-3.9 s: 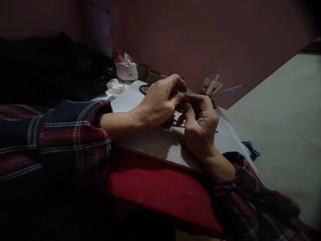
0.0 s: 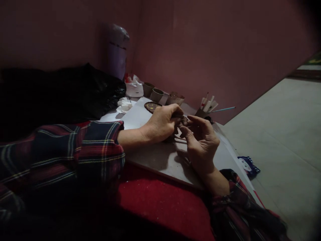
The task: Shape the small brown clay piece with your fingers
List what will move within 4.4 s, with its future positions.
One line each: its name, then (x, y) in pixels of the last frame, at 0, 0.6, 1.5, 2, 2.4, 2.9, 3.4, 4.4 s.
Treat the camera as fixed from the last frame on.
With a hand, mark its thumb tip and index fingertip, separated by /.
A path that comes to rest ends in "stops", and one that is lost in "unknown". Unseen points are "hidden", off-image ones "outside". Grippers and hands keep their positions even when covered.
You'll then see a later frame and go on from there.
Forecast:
small brown clay piece: (184, 120) (185, 122) (189, 120) (190, 121) (189, 120) (188, 120) (191, 121) (191, 120)
left hand: (179, 119)/(184, 117) (184, 125)/(188, 117) (185, 123)/(189, 119) (188, 120)/(190, 118) (191, 121)/(188, 121) (189, 117)/(189, 120) (204, 124)/(191, 119) (203, 124)/(191, 118)
right hand: (181, 127)/(187, 117) (181, 131)/(186, 119) (188, 125)/(190, 117) (188, 125)/(191, 118) (186, 126)/(189, 118) (188, 126)/(190, 121) (188, 128)/(187, 123) (184, 128)/(184, 123)

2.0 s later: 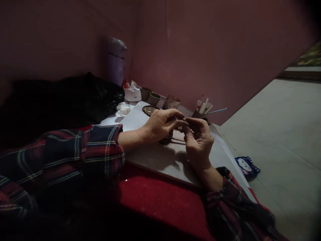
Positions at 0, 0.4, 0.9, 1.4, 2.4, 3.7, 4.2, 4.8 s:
left hand: (183, 122)/(184, 120) (186, 123)/(182, 123) (184, 119)/(184, 121) (195, 124)/(185, 121) (195, 125)/(186, 120) (196, 128)/(187, 118) (197, 128)/(185, 118) (197, 131)/(186, 119)
right hand: (183, 126)/(185, 120) (181, 127)/(184, 120) (183, 127)/(184, 122) (183, 129)/(182, 125) (180, 129)/(179, 124) stops

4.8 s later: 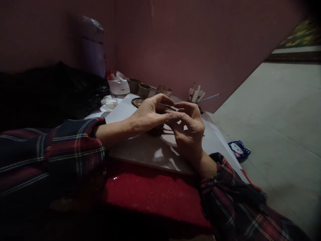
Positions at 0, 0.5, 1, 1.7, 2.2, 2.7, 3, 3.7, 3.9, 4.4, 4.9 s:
small brown clay piece: (172, 110) (170, 110) (165, 109) (168, 110) (165, 110) (165, 110) (164, 110) (163, 111) stops
left hand: (184, 117)/(174, 106) (184, 118)/(173, 106) (182, 116)/(170, 105) (184, 119)/(173, 109) (184, 123)/(174, 108) (184, 122)/(175, 109) (183, 119)/(176, 110) (185, 121)/(174, 112) (185, 121)/(174, 112) (180, 123)/(173, 115) (179, 123)/(174, 115)

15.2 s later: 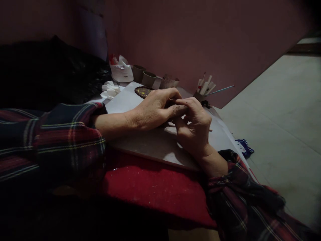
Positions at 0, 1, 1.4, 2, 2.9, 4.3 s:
small brown clay piece: (173, 102) (173, 99) (175, 96) (176, 97) (175, 100) (180, 102)
left hand: (185, 108)/(181, 108) (193, 108)/(182, 99) (185, 101)/(184, 96) (189, 101)/(182, 97) (189, 103)/(180, 101) (182, 100)/(179, 104)
right hand: (177, 115)/(171, 106) (177, 110)/(176, 104) (175, 109)/(177, 104) (176, 111)/(177, 101) (177, 109)/(177, 103) (179, 105)/(180, 100)

